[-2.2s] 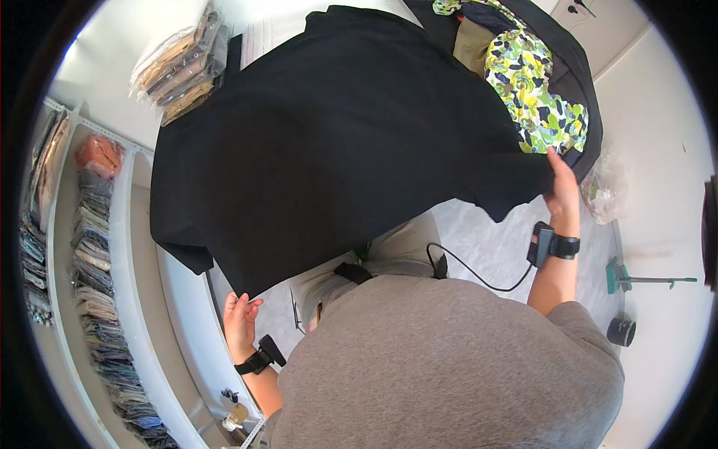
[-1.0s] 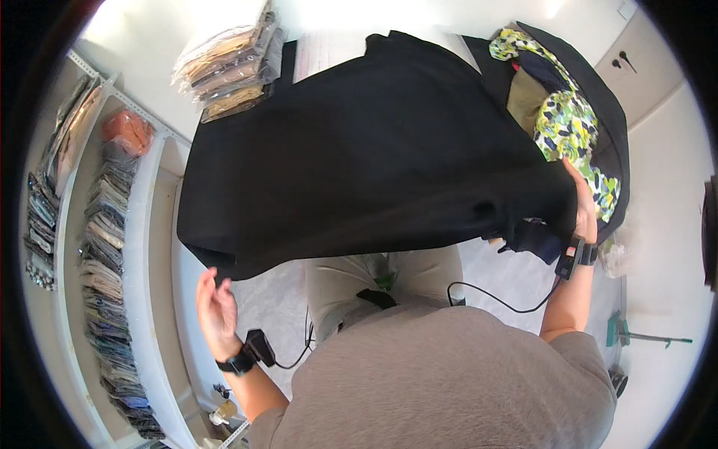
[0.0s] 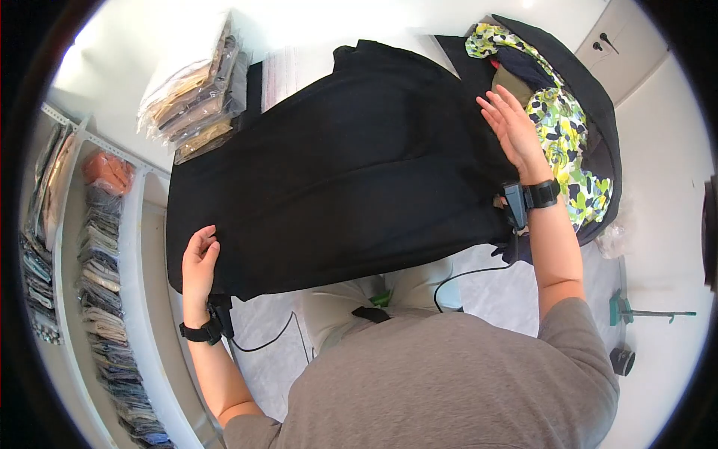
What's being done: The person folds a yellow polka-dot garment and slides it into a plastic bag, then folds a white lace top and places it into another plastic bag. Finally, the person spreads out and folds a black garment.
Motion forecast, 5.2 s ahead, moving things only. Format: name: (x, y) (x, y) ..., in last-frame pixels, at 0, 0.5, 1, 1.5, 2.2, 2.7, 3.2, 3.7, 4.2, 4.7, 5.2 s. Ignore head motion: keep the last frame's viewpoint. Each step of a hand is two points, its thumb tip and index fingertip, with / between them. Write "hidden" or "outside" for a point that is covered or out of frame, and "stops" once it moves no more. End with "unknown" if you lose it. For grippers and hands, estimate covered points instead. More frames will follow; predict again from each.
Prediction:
black T-shirt: (348, 180) (359, 177) (359, 178) (351, 180) (378, 178) (379, 176) (397, 160) (405, 159) (402, 161) (394, 148) (377, 167)
left hand: (216, 246)/(212, 228) (216, 244)/(210, 248) (222, 268)/(210, 282) (226, 234)/(222, 221) (220, 230)/(213, 224) (346, 105)/(350, 86) (429, 101)/(410, 84) (422, 78)/(407, 65) (388, 184)/(400, 175) (416, 185)/(418, 176) (382, 135)/(374, 134)
right hand: (497, 95)/(485, 95) (524, 152)/(528, 152) (517, 162)/(523, 159) (451, 120)/(431, 94) (431, 115)/(426, 97) (522, 150)/(513, 148) (528, 143)/(518, 153) (517, 158)/(519, 155) stops

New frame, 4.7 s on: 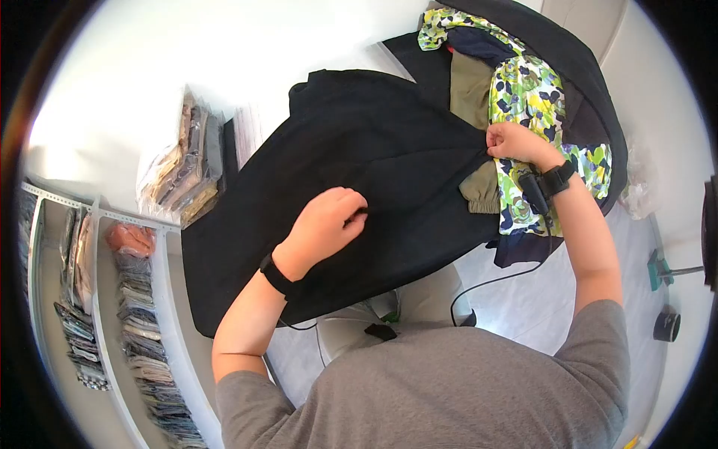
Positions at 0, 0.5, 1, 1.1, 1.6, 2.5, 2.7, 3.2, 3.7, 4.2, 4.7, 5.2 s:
black T-shirt: (342, 185) (340, 203) (345, 204) (338, 209) (302, 213) (297, 217) (281, 220) (281, 257) (319, 236) (352, 223) (381, 221) (340, 179)
left hand: (364, 221)/(362, 212) (336, 172)/(331, 171) (278, 184)/(277, 195) (219, 215)/(223, 226) (198, 236)/(194, 231) (208, 238)/(199, 234) (190, 233)/(184, 231) (219, 304)/(217, 298) (232, 268)/(229, 242) (366, 185)/(376, 149) (375, 203)/(391, 187) (402, 183)/(401, 152)
right hand: (492, 154)/(493, 149) (491, 154)/(493, 148) (491, 154)/(492, 148) (497, 155)/(492, 143) (340, 81)/(349, 79) (316, 42)/(318, 41) (329, 32)/(326, 32) (416, 121)/(410, 111) (423, 129)/(412, 127) (414, 93)/(401, 79) (419, 86)/(425, 91) (424, 128)/(437, 134)

